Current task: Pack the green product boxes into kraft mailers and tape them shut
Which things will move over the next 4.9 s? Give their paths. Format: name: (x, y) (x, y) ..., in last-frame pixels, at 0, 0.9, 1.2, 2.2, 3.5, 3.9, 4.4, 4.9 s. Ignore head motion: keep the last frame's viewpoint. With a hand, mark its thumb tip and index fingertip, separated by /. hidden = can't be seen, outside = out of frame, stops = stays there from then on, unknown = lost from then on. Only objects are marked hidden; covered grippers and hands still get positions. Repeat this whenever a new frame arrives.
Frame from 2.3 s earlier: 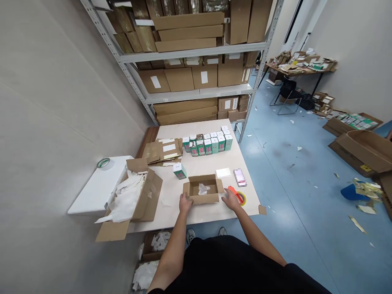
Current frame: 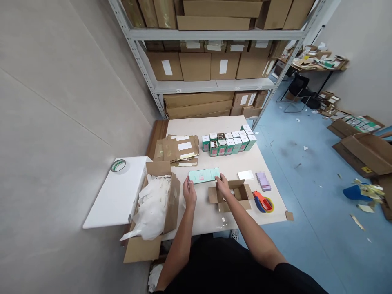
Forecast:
small kraft mailer box: (233, 196) (239, 196) (238, 196) (225, 198) (198, 216) (197, 215) (208, 203) (230, 193)
green product box: (204, 176) (235, 192) (234, 192) (222, 197) (216, 188) stops
white packing paper bunch: hidden hidden hidden hidden (153, 224) (153, 206) (196, 189) (239, 187)
left hand: (190, 181)/(188, 177) (227, 199)/(220, 188) (228, 208)/(222, 195) (218, 212)/(218, 211) (192, 235)/(192, 231) (194, 230)/(193, 228) (205, 216)/(203, 215) (223, 204)/(223, 204)

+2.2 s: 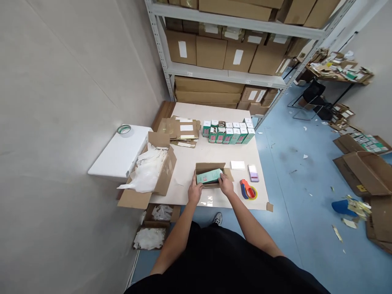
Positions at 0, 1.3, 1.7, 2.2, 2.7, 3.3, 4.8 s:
small kraft mailer box: (211, 176) (184, 185) (183, 184) (196, 177) (217, 174) (220, 179) (215, 179)
white packing paper bunch: hidden (146, 182) (149, 164) (187, 158) (225, 167) (210, 173) (227, 175)
left hand: (202, 186)/(203, 187) (176, 200)/(177, 198) (179, 196)/(178, 196) (190, 188)/(190, 187) (209, 182)/(209, 182) (209, 180)/(209, 171) (206, 187)/(205, 184)
right hand: (219, 178)/(218, 175) (148, 186)/(146, 186) (152, 163)/(148, 163) (199, 155)/(194, 153) (233, 168)/(230, 166) (215, 184)/(212, 184) (227, 180)/(224, 173)

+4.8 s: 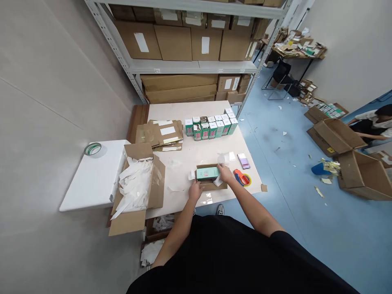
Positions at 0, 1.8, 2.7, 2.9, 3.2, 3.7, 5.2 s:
white packing paper bunch: (221, 170) (221, 168) (213, 173) (210, 174) (210, 173) (213, 171) (213, 171)
left hand: (203, 187)/(202, 184) (189, 173)/(192, 170) (200, 179)/(199, 172) (196, 184)/(193, 178) (207, 196)/(205, 180) (204, 192)/(206, 179) (203, 177)/(202, 164)
right hand: (222, 175)/(218, 169) (218, 176)/(217, 170) (209, 180)/(209, 174) (208, 181)/(208, 171) (211, 180)/(212, 169) (238, 176)/(235, 174) (224, 175)/(227, 169)

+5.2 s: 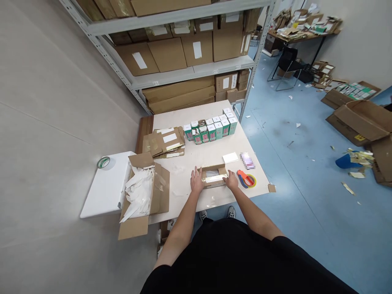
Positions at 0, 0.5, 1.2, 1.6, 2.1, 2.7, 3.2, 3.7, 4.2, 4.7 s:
orange and blue tape dispenser: (246, 179) (246, 179) (246, 177) (246, 177) (232, 170) (219, 174) (219, 177) (218, 177) (221, 175) (218, 174)
left hand: (203, 181)/(201, 167) (211, 188)/(211, 176) (213, 191)/(210, 175) (214, 193)/(210, 178) (216, 193)/(212, 177) (214, 186)/(212, 175) (217, 171)/(217, 172) (212, 172)/(212, 173) (200, 168)/(200, 169) (191, 175)/(192, 175)
right hand: (224, 177)/(228, 170) (225, 177)/(229, 170) (244, 181)/(244, 179) (241, 183)/(243, 178) (230, 177)/(230, 167) (219, 179)/(217, 174) (220, 184)/(217, 177) (219, 184)/(217, 178) (224, 181)/(220, 174) (218, 174)/(220, 174)

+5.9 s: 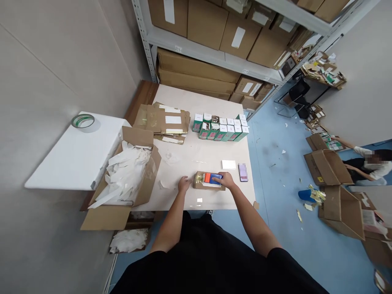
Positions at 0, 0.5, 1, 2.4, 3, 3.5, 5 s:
small kraft mailer box: (209, 181) (210, 180) (213, 180) (195, 178) (218, 176) (215, 176) (220, 180)
orange and blue tape dispenser: (213, 178) (213, 178) (241, 181) (199, 174) (240, 179) (236, 179) (222, 177)
right hand: (212, 177)/(216, 179) (211, 179)/(218, 178) (238, 181)/(244, 182) (199, 176)/(205, 173) (238, 178)/(244, 180) (236, 178)/(241, 181) (220, 177)/(226, 176)

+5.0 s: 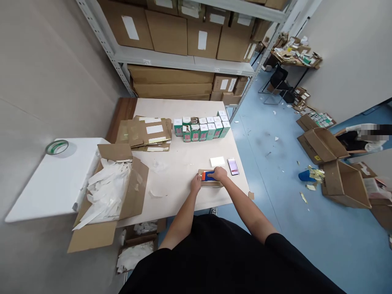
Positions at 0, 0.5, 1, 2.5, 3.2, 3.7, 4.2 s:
small kraft mailer box: (210, 179) (215, 179) (205, 177) (193, 176) stops
orange and blue tape dispenser: (209, 176) (245, 180) (228, 178) (216, 174) (223, 183) (225, 179) (224, 179)
left hand: (200, 174)/(200, 174) (203, 175)/(203, 174) (189, 175)/(185, 173) (186, 171)/(182, 169) (187, 175)/(181, 173) (187, 172)/(183, 170) (189, 174)/(180, 170)
right hand: (208, 176)/(214, 174) (242, 180)/(248, 180) (228, 177)/(233, 178) (214, 173)/(219, 171) (217, 181)/(220, 179) (226, 184)/(224, 179) (201, 176)/(203, 169)

